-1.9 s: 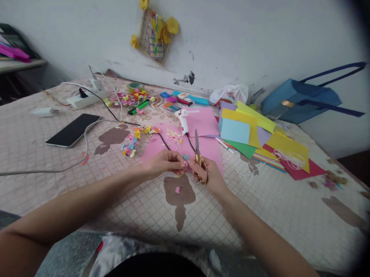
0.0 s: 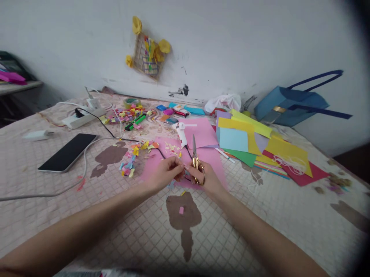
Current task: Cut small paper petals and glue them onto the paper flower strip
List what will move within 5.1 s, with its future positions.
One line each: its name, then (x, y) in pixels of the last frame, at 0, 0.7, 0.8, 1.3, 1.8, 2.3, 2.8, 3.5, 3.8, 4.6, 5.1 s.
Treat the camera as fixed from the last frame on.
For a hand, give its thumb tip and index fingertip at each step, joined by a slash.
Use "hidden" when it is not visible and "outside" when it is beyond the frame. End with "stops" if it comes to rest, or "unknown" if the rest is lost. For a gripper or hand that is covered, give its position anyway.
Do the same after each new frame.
gold-handled scissors: (195, 160) (195, 162) (194, 163) (194, 164) (195, 163) (196, 164) (197, 163) (198, 162) (194, 169) (190, 176) (189, 177)
small folded pink paper piece: (184, 167) (184, 169) (184, 170) (184, 173) (185, 173) (184, 174) (185, 172) (185, 171) (181, 163) (179, 159) (179, 159)
left hand: (187, 167)/(182, 170) (184, 168)/(181, 172) (185, 168)/(181, 173) (186, 170)/(183, 175) (186, 172)/(184, 176) (187, 174)/(183, 177) (186, 172)/(184, 176) (186, 171)/(183, 175) (181, 163)/(179, 167) (179, 160)/(177, 163) (178, 160)/(176, 163)
right hand: (185, 166)/(188, 171) (188, 168)/(191, 175) (185, 170)/(189, 176) (186, 172)/(190, 177) (188, 170)/(191, 177) (187, 171)/(191, 178) (188, 171)/(190, 177) (192, 167)/(192, 176) (191, 171)/(190, 184) (185, 180)/(192, 191) (185, 181)/(192, 191)

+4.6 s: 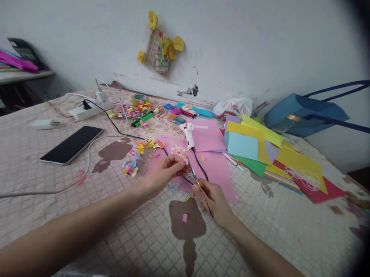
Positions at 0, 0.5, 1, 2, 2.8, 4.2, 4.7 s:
gold-handled scissors: (197, 182) (197, 182) (197, 181) (197, 182) (197, 182) (202, 172) (204, 172)
small folded pink paper piece: (187, 162) (187, 162) (187, 162) (186, 162) (184, 161) (195, 184) (193, 182)
left hand: (187, 163)/(185, 166) (187, 163)/(184, 166) (187, 163)/(184, 166) (187, 162)/(183, 165) (185, 162)/(182, 165) (194, 185)/(194, 184) (194, 184)/(191, 183)
right hand: (192, 185)/(198, 198) (192, 186)/(198, 198) (193, 185)/(200, 198) (192, 187)/(200, 199) (191, 186)/(197, 199) (196, 184)/(202, 190) (195, 182)/(196, 187)

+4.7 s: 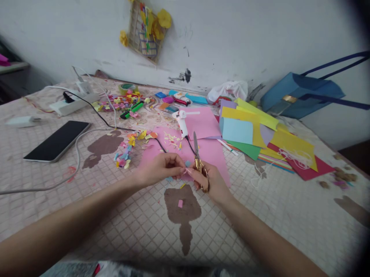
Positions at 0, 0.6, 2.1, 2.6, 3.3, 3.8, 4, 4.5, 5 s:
gold-handled scissors: (197, 159) (197, 161) (189, 170) (189, 171) (196, 162) (193, 165) (193, 165) (198, 160) (191, 168)
small folded pink paper piece: (187, 170) (185, 165) (178, 152) (177, 152) (181, 167) (184, 177) (183, 178) (186, 171) (179, 154)
left hand: (187, 171)/(184, 171) (186, 166)/(182, 170) (180, 152)/(176, 155) (178, 153)/(176, 156) (182, 167)/(180, 169) (185, 178)/(183, 180) (185, 177)/(183, 179) (187, 174)/(184, 176) (180, 153)/(177, 157)
right hand: (188, 169)/(190, 174) (191, 165)/(190, 175) (184, 174)/(189, 186) (185, 174)/(191, 187) (186, 172)/(188, 176) (186, 176)/(187, 179) (185, 176)/(186, 179) (189, 170)/(190, 175) (188, 170)/(189, 182)

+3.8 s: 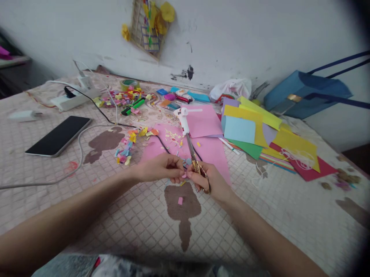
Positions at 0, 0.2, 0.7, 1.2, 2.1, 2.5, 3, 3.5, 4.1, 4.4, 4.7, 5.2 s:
small folded pink paper piece: (184, 175) (184, 175) (187, 169) (180, 151) (178, 148) stops
left hand: (186, 176)/(184, 178) (185, 175)/(184, 177) (188, 172)/(184, 173) (181, 151)/(178, 154) (179, 148)/(175, 151) stops
right hand: (186, 174)/(187, 177) (186, 173)/(187, 177) (190, 168)/(191, 172) (189, 167)/(189, 180) (186, 170)/(192, 183) (186, 170)/(193, 182) stops

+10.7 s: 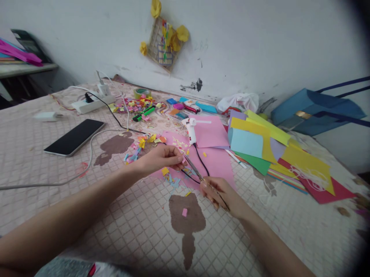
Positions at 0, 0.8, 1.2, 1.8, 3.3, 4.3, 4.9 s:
gold-handled scissors: (202, 180) (204, 182) (204, 183) (209, 169) (210, 185) (209, 189) (209, 190)
small folded pink paper piece: (183, 159) (183, 162) (183, 163) (192, 172) (188, 164) (187, 167) (187, 168)
left hand: (186, 161)/(182, 162) (185, 163)/(182, 164) (185, 163)/(182, 165) (191, 172)/(190, 174) (189, 164)/(187, 166) (189, 166)/(185, 168) (189, 167)/(185, 169)
right hand: (200, 182)/(205, 196) (200, 186)/(212, 198) (200, 187)/(213, 199) (197, 177)/(199, 181) (208, 190)/(214, 203) (205, 197)/(218, 206) (206, 195)/(219, 207)

